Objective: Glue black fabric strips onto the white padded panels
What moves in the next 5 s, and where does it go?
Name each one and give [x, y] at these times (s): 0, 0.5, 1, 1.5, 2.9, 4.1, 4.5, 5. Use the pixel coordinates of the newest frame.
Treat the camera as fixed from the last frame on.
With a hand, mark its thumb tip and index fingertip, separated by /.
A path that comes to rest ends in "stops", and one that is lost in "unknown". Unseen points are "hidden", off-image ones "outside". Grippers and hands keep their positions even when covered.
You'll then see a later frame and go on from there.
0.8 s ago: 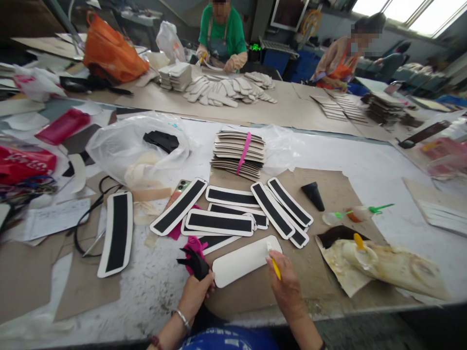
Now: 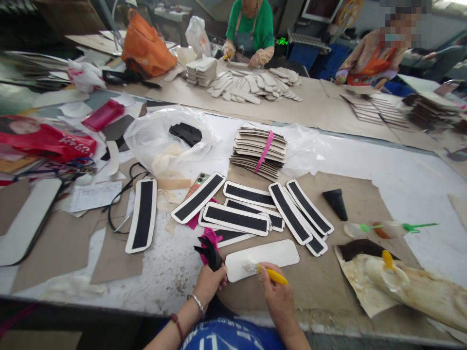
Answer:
yellow glue brush: [269, 273] [269, 273] [305, 264] [294, 271] [249, 267] [248, 267] [243, 261] [240, 261]
black fabric strip: hidden hidden hidden hidden [233, 244] [260, 287] [259, 279] [259, 274]
pink fabric tie: [210, 238] [210, 238] [209, 238] [210, 238] hidden [202, 265] stops
left hand: [228, 263]/[227, 275] [228, 263]/[227, 276] [228, 263]/[226, 279] [227, 263]/[226, 274] [228, 269]/[227, 260] [227, 263]/[227, 272] stops
right hand: [260, 271]/[257, 268] [261, 268]/[256, 264] [302, 261]/[300, 256] [287, 267]/[285, 262] [229, 259]/[239, 262] [247, 272]/[248, 275] [243, 267]/[245, 267] [243, 265]/[245, 265]

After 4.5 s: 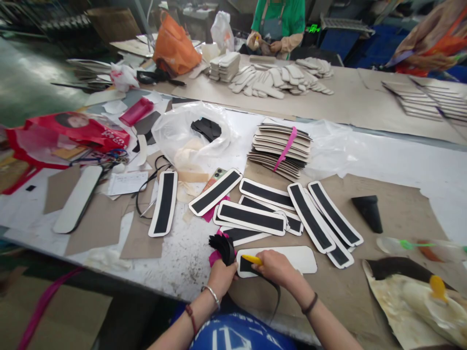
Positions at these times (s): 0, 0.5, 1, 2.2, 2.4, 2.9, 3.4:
yellow glue brush: [255, 261] [252, 260] [252, 258] [305, 266] [304, 266] [302, 264] [323, 271]
white padded panel: [277, 261] [277, 261] [277, 261] [274, 270] [274, 269] [275, 269] [279, 272]
black fabric strip: [271, 282] [272, 277] [273, 279] [270, 269] [269, 269] [268, 269] [273, 271]
left hand: [239, 258]/[238, 266] [239, 259]/[238, 266] [240, 258]/[239, 264] [238, 261]/[234, 275] stops
right hand: [256, 266]/[257, 267] [256, 265]/[257, 265] [255, 262]/[257, 263] [304, 272]/[304, 271] [303, 272]/[304, 269] [302, 271]/[305, 270] [312, 270]/[315, 279]

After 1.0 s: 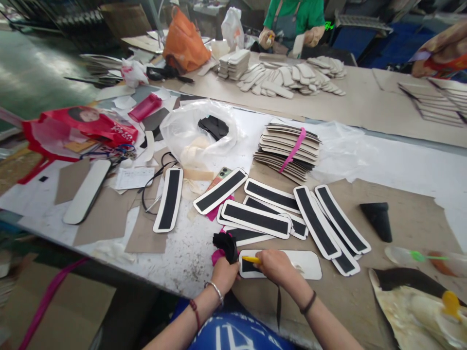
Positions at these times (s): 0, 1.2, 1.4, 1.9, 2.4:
yellow glue brush: [255, 260] [309, 271] [308, 271] [305, 268] [328, 278]
white padded panel: [280, 263] [274, 272] [274, 272] [274, 272] [278, 275]
black fabric strip: [276, 282] [272, 272] [271, 271] [270, 271] [275, 274]
left hand: [242, 258]/[241, 265] [240, 262]/[236, 275] stops
right hand: [257, 264]/[259, 264] [308, 277]/[307, 276] [307, 277]/[307, 274] [305, 276]/[308, 275] [316, 276]/[319, 285]

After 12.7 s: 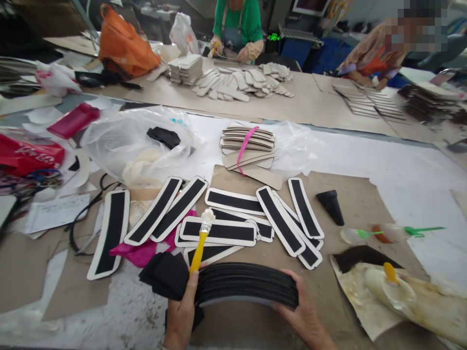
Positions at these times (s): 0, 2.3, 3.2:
yellow glue brush: [199, 248] [247, 298] outside
bundle of black fabric strips: [166, 277] outside [179, 306]
stack of white padded panels: [247, 288] [256, 312] [256, 312]
left hand: [196, 272]/[199, 263] [200, 346]/[193, 322] [192, 327]/[191, 319]
right hand: [281, 299]/[285, 271] [244, 318]/[232, 310] [233, 345]/[229, 341]

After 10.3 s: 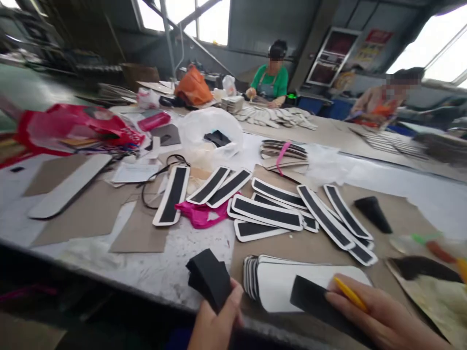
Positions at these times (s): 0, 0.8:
yellow glue brush: [350, 294] [286, 275]
bundle of black fabric strips: [210, 279] [236, 273]
black fabric strip: [328, 309] [289, 290]
left hand: [241, 281]/[239, 288] [259, 288]/[253, 288]
right hand: [328, 292]/[336, 306] [293, 277]/[291, 283]

